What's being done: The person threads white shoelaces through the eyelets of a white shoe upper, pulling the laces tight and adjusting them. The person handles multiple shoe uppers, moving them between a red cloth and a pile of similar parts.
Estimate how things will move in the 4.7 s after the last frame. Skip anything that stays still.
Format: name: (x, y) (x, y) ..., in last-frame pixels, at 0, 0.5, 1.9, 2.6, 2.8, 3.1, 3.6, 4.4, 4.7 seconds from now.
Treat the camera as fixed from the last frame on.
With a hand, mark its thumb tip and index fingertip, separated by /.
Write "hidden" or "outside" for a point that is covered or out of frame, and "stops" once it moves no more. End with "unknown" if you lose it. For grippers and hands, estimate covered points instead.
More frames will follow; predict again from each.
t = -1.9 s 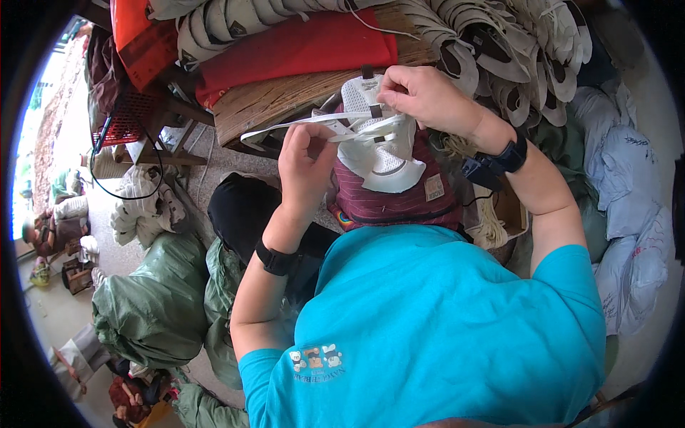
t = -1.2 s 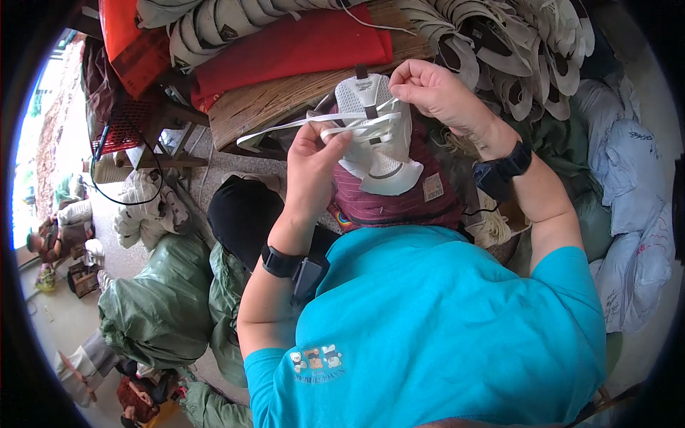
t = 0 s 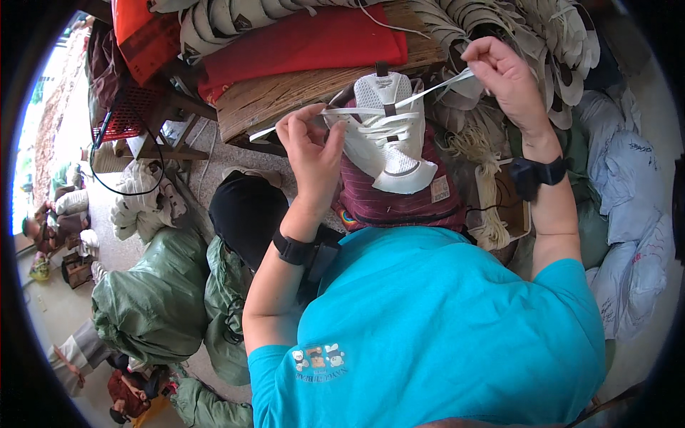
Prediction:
white shoelace: (375, 112) (375, 116) (374, 121) (377, 124) (377, 122) (377, 123) (375, 122) (378, 126) (377, 128)
left hand: (341, 125)/(323, 107) (346, 123)/(343, 116) (298, 133)/(311, 146) (284, 136)/(297, 146) (234, 141)/(245, 145) (222, 144)/(230, 142) (156, 180)/(159, 162) (334, 132)/(338, 137) (340, 131)/(339, 141)
right hand: (471, 64)/(463, 58) (402, 107)/(404, 101) (432, 96)/(425, 86) (443, 66)/(428, 58) (494, 65)/(480, 57) (527, 55)/(519, 65) (549, 87)/(544, 76) (416, 106)/(421, 110) (416, 105)/(422, 103)

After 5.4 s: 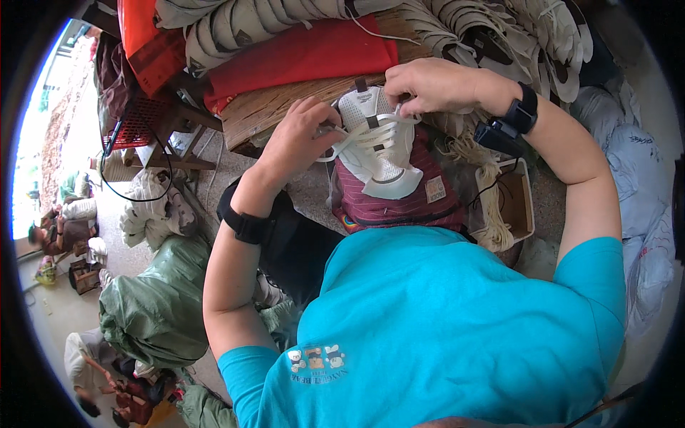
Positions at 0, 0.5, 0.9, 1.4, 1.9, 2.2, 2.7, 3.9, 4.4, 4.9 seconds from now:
white shoe upper: (378, 146) (376, 147) (369, 146) (376, 144) (377, 144) (375, 143) (376, 145) (376, 142) (375, 146) (397, 229)
white shoelace: (372, 131) (373, 130) (365, 130) (371, 128) (372, 124) (371, 126) (371, 124) (374, 123) (374, 128) (359, 141)
white shoe upper: hidden hidden hidden hidden hidden hidden hidden hidden (336, 174) (316, 181)
left hand: (338, 135)/(334, 121) (350, 111)/(349, 114) (317, 56)/(330, 53) (316, 101)/(332, 104) (300, 129)/(310, 132) (318, 134)/(324, 141) (326, 134)/(320, 142) (320, 105)/(326, 110) (333, 190)/(329, 188) (311, 189)/(305, 188)
right hand: (405, 114)/(402, 104) (374, 94)/(380, 102) (342, 74)/(341, 88) (373, 62)/(357, 53) (415, 101)/(417, 100) (417, 104)/(420, 100) (405, 107)/(406, 101) (402, 103)/(401, 102) (380, 86)/(386, 89) (325, 115)/(325, 117)

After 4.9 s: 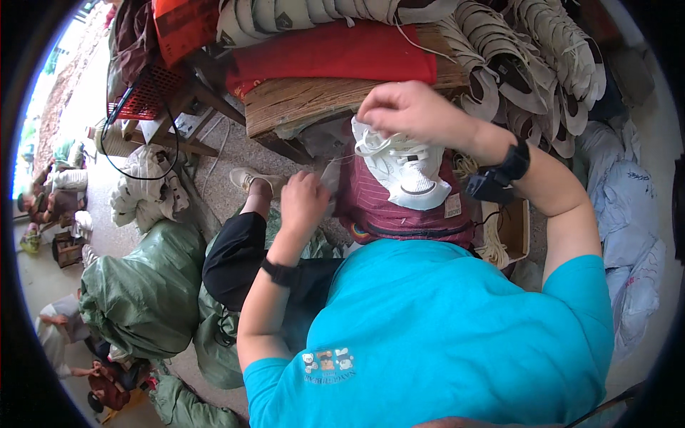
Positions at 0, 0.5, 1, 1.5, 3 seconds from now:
white shoe upper: (331, 182) (305, 225) (342, 110) (407, 139) (409, 153)
left hand: (325, 189)/(318, 188) (371, 232)/(376, 212) (344, 208)/(339, 194) (372, 109)/(335, 78) (392, 125)/(377, 105)
right hand: (365, 116)/(361, 118) (295, 214)/(307, 210) (408, 125)/(390, 113) (449, 168)/(441, 166) (414, 106)/(410, 89)

